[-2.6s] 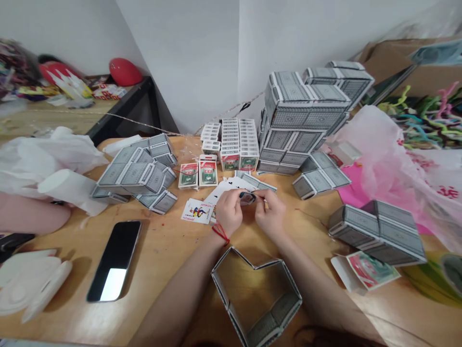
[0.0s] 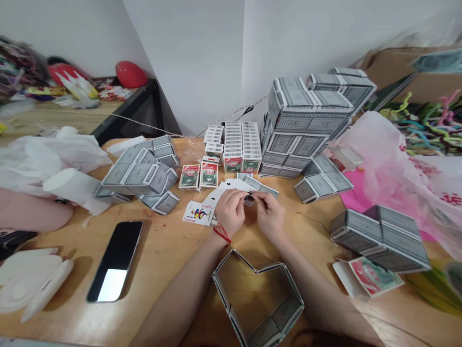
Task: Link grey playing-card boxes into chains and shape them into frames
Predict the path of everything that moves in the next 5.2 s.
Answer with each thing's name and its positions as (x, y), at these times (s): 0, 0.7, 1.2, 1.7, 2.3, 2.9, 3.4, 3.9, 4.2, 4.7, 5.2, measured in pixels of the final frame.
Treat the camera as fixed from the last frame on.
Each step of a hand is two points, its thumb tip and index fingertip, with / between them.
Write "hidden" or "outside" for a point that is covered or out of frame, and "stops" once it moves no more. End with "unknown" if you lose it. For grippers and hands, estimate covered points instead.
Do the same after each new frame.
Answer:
left hand: (243, 199)/(250, 197) (245, 197)/(247, 193) (241, 195)/(245, 191) (237, 193)/(244, 185) (238, 191)/(236, 184) (240, 192)/(244, 185) (242, 194)/(246, 188) (237, 190)/(239, 185) (243, 195)/(244, 192) (237, 197)/(241, 194) (237, 197)/(242, 196)
right hand: (257, 199)/(252, 197) (257, 196)/(256, 195) (256, 200)/(251, 193) (259, 196)/(257, 190) (260, 191)/(261, 195) (257, 193)/(255, 191) (250, 198)/(249, 196) (252, 198)/(252, 197) (257, 193)/(259, 191) (253, 196)/(252, 194) (254, 198)/(252, 195)

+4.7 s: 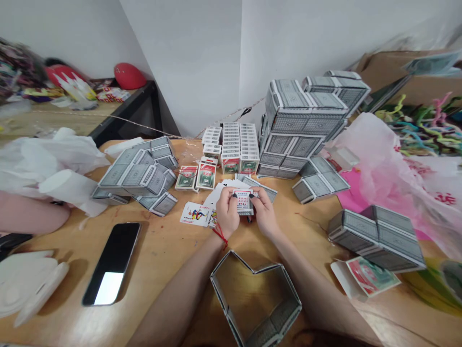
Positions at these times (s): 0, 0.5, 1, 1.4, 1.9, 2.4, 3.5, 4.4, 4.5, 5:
left hand: (235, 198)/(238, 195) (234, 198)/(240, 197) (236, 197)/(242, 199) (241, 199)/(242, 202) (237, 198)/(239, 200) (242, 197)/(244, 197) (239, 196)/(242, 197) (245, 197)/(246, 195) stops
right hand: (250, 197)/(249, 195) (251, 199)/(249, 195) (252, 202)/(247, 205) (251, 195)/(251, 197) (246, 200)/(245, 206) (249, 198)/(245, 200) (246, 199)/(244, 198) (256, 192)/(257, 191) stops

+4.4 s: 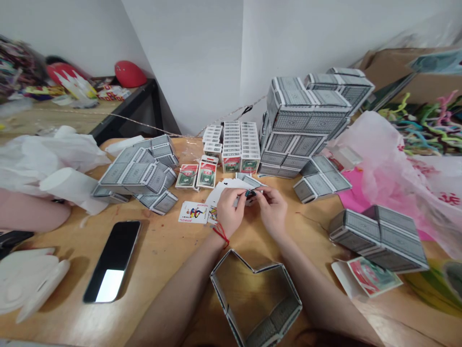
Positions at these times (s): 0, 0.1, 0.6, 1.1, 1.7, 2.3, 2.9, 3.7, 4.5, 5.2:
left hand: (245, 196)/(247, 194) (245, 196)/(249, 195) (245, 196)/(249, 193) (241, 198)/(250, 193) (242, 196)/(246, 195) (248, 199)/(251, 202) (252, 201)/(249, 206) (247, 204)/(243, 211) (244, 202)/(241, 209) (243, 199)/(245, 201)
right hand: (256, 192)/(257, 191) (258, 191)/(260, 190) (258, 191)/(258, 192) (259, 191)/(258, 191) (255, 194)/(252, 193) (256, 193)/(254, 186) (259, 192)/(258, 196) (258, 192)/(258, 201) (256, 192)/(255, 198) (251, 195)/(252, 202)

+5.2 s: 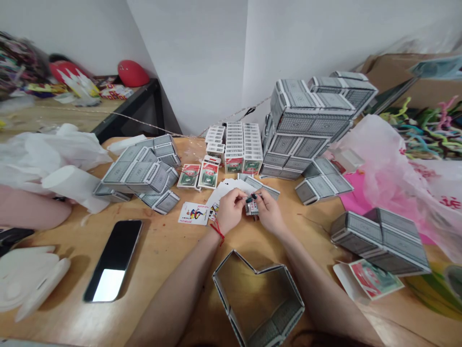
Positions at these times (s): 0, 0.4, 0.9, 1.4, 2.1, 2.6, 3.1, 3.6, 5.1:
folded playing cards: (252, 205) (249, 207) (253, 196) (252, 201) (248, 204) (248, 206) (247, 206) (244, 203) (252, 198)
left hand: (245, 200)/(247, 202) (242, 194)/(245, 200) (246, 197)/(248, 197) (249, 198)/(248, 199) (244, 195)/(246, 196) (243, 195)/(245, 198) (242, 194)/(243, 198) (238, 191)/(240, 194) (244, 195)/(247, 195)
right hand: (253, 196)/(254, 202) (252, 197)/(252, 203) (261, 192)/(256, 195) (255, 195)/(252, 197) (249, 198)/(248, 203) (247, 200)/(245, 204) (249, 204)/(243, 203) (245, 205)/(241, 202) (261, 197)/(254, 194)

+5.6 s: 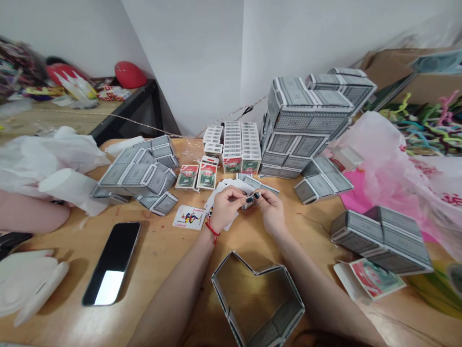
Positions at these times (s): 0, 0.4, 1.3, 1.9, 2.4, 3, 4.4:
folded playing cards: (250, 201) (253, 198) (246, 208) (245, 204) (240, 198) (249, 200) (250, 196)
left hand: (248, 199)/(243, 202) (247, 195)/(247, 195) (243, 194)/(243, 196) (241, 193)/(241, 196) (235, 188)/(235, 192) (243, 197)/(247, 196) (243, 197)/(249, 190)
right hand: (256, 196)/(253, 197) (261, 191)/(258, 194) (247, 199)/(247, 205) (248, 199)/(244, 199) (249, 199)/(244, 196) (259, 198)/(253, 197) (255, 198)/(256, 188)

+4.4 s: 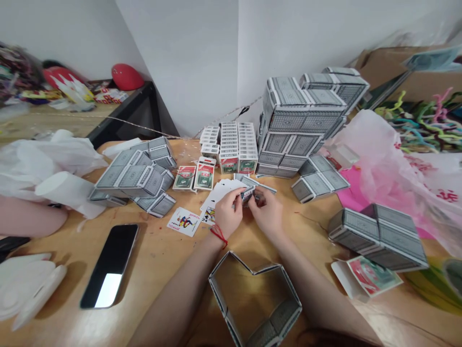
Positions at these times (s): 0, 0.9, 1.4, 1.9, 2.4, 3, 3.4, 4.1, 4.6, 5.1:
left hand: (240, 198)/(246, 190) (230, 194)/(236, 186) (241, 197)/(242, 186) (240, 200)/(241, 186) (233, 200)/(239, 187) (244, 198)/(247, 191) (243, 197)/(247, 190) (237, 193)/(242, 191) (231, 191)/(232, 187) (224, 190)/(223, 179)
right hand: (252, 198)/(253, 188) (254, 199)/(248, 192) (254, 194)/(252, 192) (251, 197)/(251, 196) (252, 196)/(251, 195) (251, 194)/(249, 197) (257, 189)/(253, 196) (248, 196)/(243, 200) (246, 197)/(242, 201) (250, 193)/(242, 197)

